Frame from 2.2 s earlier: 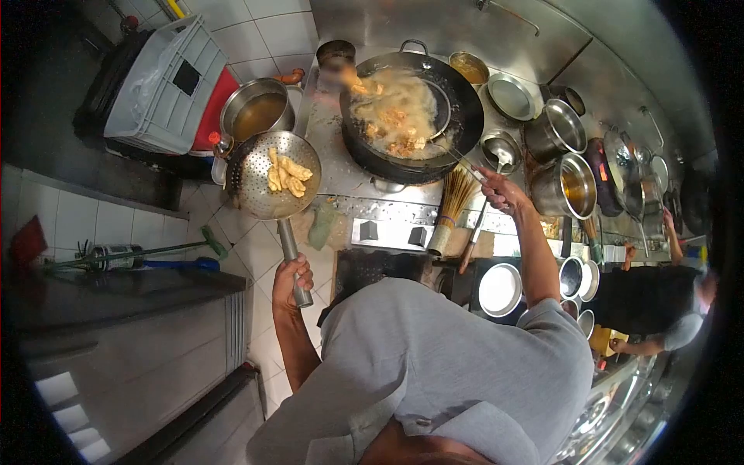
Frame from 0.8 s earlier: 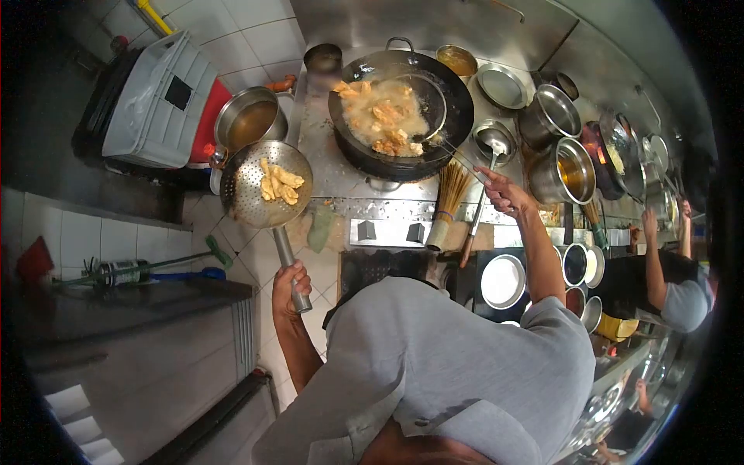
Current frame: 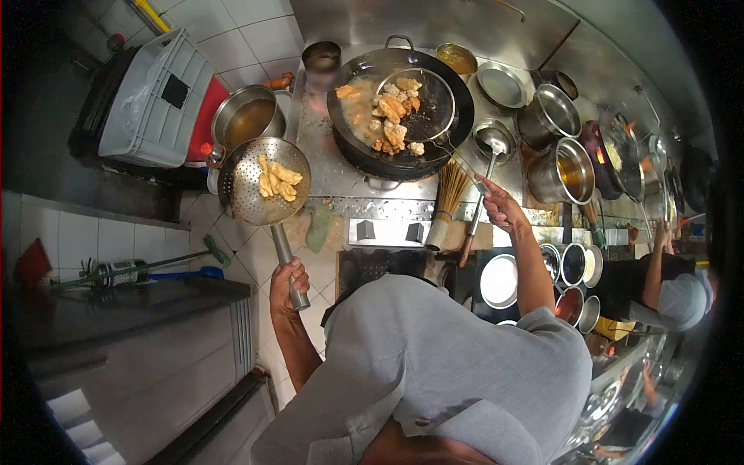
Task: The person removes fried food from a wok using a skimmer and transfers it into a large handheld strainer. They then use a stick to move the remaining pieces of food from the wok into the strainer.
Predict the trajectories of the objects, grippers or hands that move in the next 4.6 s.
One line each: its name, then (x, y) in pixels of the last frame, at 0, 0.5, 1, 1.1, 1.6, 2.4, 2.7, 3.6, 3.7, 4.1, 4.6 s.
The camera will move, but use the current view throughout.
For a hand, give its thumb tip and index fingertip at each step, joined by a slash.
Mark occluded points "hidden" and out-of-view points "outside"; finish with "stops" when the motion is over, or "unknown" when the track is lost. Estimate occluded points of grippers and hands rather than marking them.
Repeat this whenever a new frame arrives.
large perforated metal strainer: (265, 181) (267, 177) (267, 176) (267, 177) (267, 179) (277, 172) (283, 169) (294, 164) (291, 166) (284, 167) (304, 153)
wire mesh skimmer: (415, 105) (419, 102) (422, 100) (415, 98) (405, 71) (380, 88) (368, 90) (370, 80) (371, 93) (378, 77) (395, 96)
bunch of pale fried strips: (278, 179) (280, 175) (280, 175) (280, 175) (280, 176) (293, 170) (301, 166) (307, 161) (305, 163) (296, 168) (315, 153)
left hand: (296, 256)/(294, 260) (295, 253)/(295, 254) (296, 251)/(295, 253) (295, 252)/(295, 254) (297, 251)/(296, 253) (303, 247)/(301, 251) (309, 244)/(307, 248) (313, 241)/(312, 245) (312, 244)/(311, 248) (309, 253)/(310, 254) (305, 251)/(307, 250)
right hand: (487, 192)/(479, 174) (485, 191)/(479, 174) (495, 193)/(490, 169) (503, 193)/(496, 166) (479, 181)/(477, 155) (451, 190)/(449, 165) (433, 191)/(431, 166) (447, 195)/(444, 167) (448, 196)/(443, 168) (452, 177)/(444, 146) (448, 192)/(454, 166)

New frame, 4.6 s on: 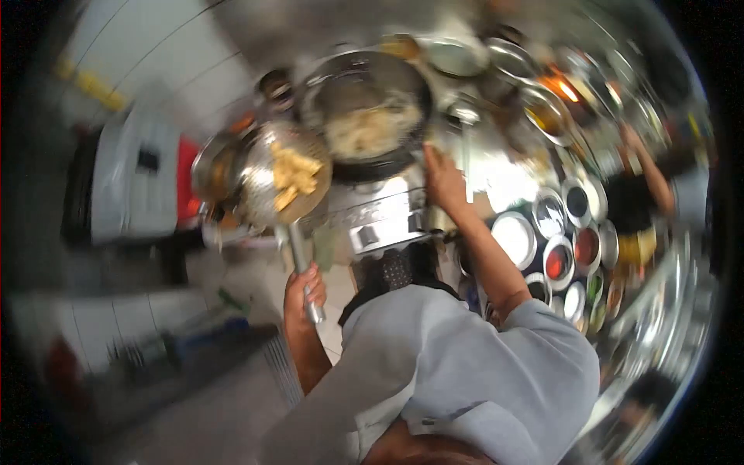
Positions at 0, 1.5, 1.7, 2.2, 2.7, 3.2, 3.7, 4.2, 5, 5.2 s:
large perforated metal strainer: (282, 174) (593, 448) (602, 441) (618, 304) (244, 181) (217, 211) (239, 204) (248, 204) (253, 191) (250, 194)
wire mesh skimmer: (352, 95) hidden hidden hidden (349, 103) (378, 72) (382, 91) (375, 88) (358, 65) (335, 68)
bunch of pale fried strips: (294, 174) (579, 423) (568, 427) (568, 427) hidden hidden hidden hidden hidden hidden
left hand: (311, 268)/(313, 267) (563, 442)/(565, 437) (569, 431)/(574, 424) (523, 376)/(523, 366) (283, 297)/(278, 292) (276, 293)/(273, 292) (306, 287)/(301, 287) (309, 286)/(306, 287) (311, 278)/(307, 275) (309, 278)/(305, 278)
right hand: (431, 170)/(429, 143) (482, 451)/(489, 448) (484, 448)/(491, 445) (491, 400)/(497, 391) (435, 202)/(442, 174) (461, 149)/(449, 122) (476, 140)/(460, 126) (474, 151)/(461, 133) (453, 139)/(439, 114) (421, 157)/(411, 135)

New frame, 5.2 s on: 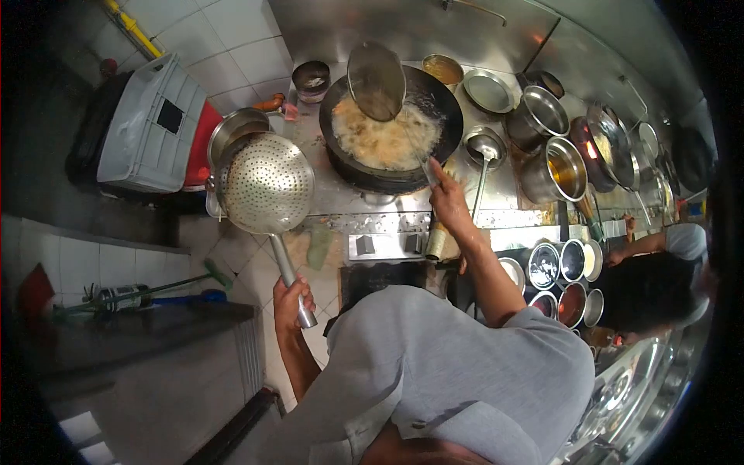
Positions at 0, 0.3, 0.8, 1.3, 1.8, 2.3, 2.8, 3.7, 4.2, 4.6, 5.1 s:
large perforated metal strainer: (265, 184) (257, 189) (260, 190) (258, 194) (266, 188) (269, 187) (273, 182) (278, 173) (283, 166) (285, 165) (283, 172)
wire mesh skimmer: (377, 81) (381, 108) (384, 79) (375, 76) (372, 82) (364, 106) (361, 97) (370, 118) (365, 121) (366, 122) (397, 85)
bunch of golden fried wings: hidden hidden hidden hidden hidden hidden hidden (349, 136) (347, 145) (342, 144) (290, 180)
left hand: (304, 276)/(300, 275) (299, 280)/(295, 278) (299, 281)/(296, 278) (298, 282)/(294, 281) (301, 274)/(299, 273) (302, 272)/(300, 271) (305, 266)/(303, 266) (309, 253)/(307, 255) (315, 245)/(313, 245) (317, 243)/(315, 243) (312, 249)/(310, 251)
right hand: (436, 189)/(432, 165) (440, 215)/(437, 183) (429, 186)/(431, 150) (439, 157)/(434, 132) (420, 176)/(419, 154) (425, 224)/(421, 193) (423, 213)/(419, 181) (425, 213)/(423, 189) (433, 229)/(433, 205) (432, 223)/(431, 201) (455, 213)/(455, 186)

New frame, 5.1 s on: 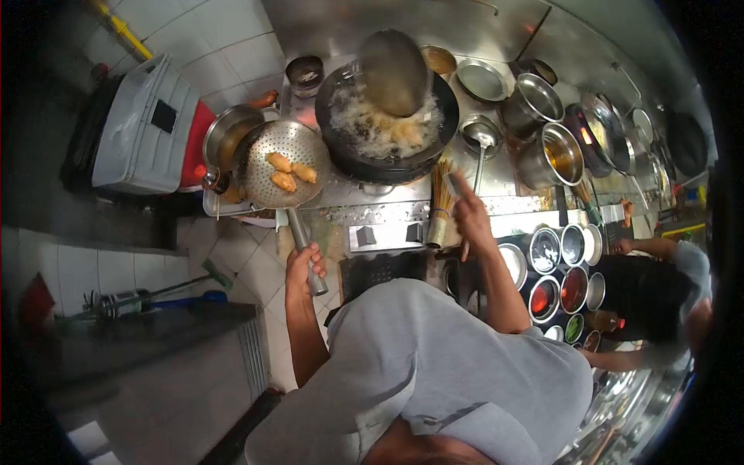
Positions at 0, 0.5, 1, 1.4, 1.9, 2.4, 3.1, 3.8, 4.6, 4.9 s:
wire mesh skimmer: (394, 73) (432, 98) (401, 109) (401, 109) (391, 93) (373, 76) (384, 101) (377, 99) (358, 102) (354, 107)
bunch of golden fried wings: (289, 172) (293, 172) (294, 173) (294, 174) (294, 175) (293, 177) (299, 178) (299, 171) (301, 165) (303, 164)
right hand: (456, 198)/(455, 172) (481, 189)/(479, 168) (475, 192)/(466, 172) (479, 196)/(471, 177) (514, 138)/(496, 118) (492, 131)/(478, 114) (484, 166)/(471, 150) (482, 176)/(472, 158) (422, 188)/(419, 167) (423, 208)/(420, 184)

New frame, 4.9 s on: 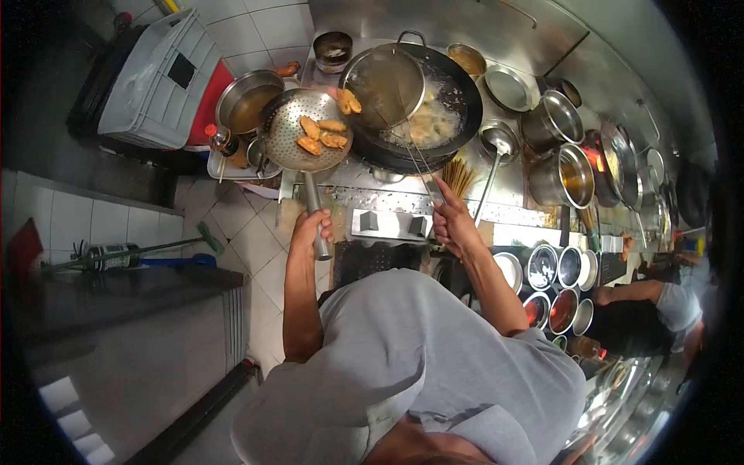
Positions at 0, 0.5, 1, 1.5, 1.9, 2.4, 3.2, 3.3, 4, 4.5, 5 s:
large perforated metal strainer: (306, 130) (296, 144) (287, 154) (285, 154) (289, 151) (289, 148) (278, 152) stops
wire mesh skimmer: (384, 87) (449, 55) (423, 87) (406, 87) (409, 88) (429, 96) (398, 75) (391, 81) (395, 79) (397, 79) (408, 96)
bunch of golden fried wings: (321, 136) (307, 151) (298, 161) (297, 161) (301, 158) (299, 155) (289, 158) stops
left hand: (326, 207)/(324, 209) (319, 223)/(317, 225) (311, 236)/(310, 238) stops
right hand: (436, 201)/(437, 177) (499, 169)/(500, 144) (486, 168)/(479, 150) (479, 176)/(472, 156) (487, 179)/(481, 161) (535, 182)/(527, 157) (483, 192)/(479, 163) (477, 191)/(473, 162) (455, 183)/(452, 157) (452, 178)/(449, 153) (459, 191)/(459, 171)

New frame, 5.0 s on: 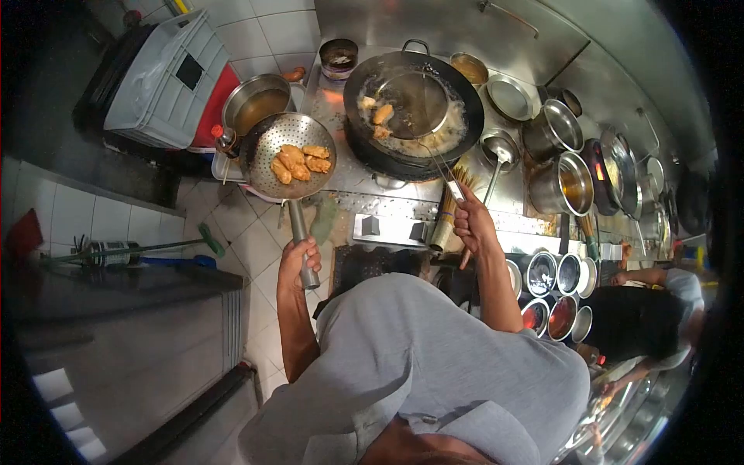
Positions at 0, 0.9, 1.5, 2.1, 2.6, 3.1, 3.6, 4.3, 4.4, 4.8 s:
large perforated metal strainer: (288, 156) (298, 147) (288, 159) (290, 159) (293, 154) (295, 149) (300, 143) (303, 133) (301, 134) hidden
wire mesh skimmer: (412, 105) (425, 75) (422, 88) (411, 99) (405, 101) (421, 77) (414, 105) stops
bunch of golden fried wings: (299, 163) (310, 151) (300, 163) (303, 164) (306, 159) (308, 154) (313, 149) (317, 138) (315, 139) hidden
right hand: (460, 198)/(459, 178) (474, 178)/(475, 154) (469, 186)/(468, 162) (466, 194)/(463, 175) (470, 197)/(467, 177) (479, 192)/(480, 166) (424, 268)/(426, 274) (460, 243)/(451, 241) (462, 242)/(453, 239) (469, 237)/(459, 233)

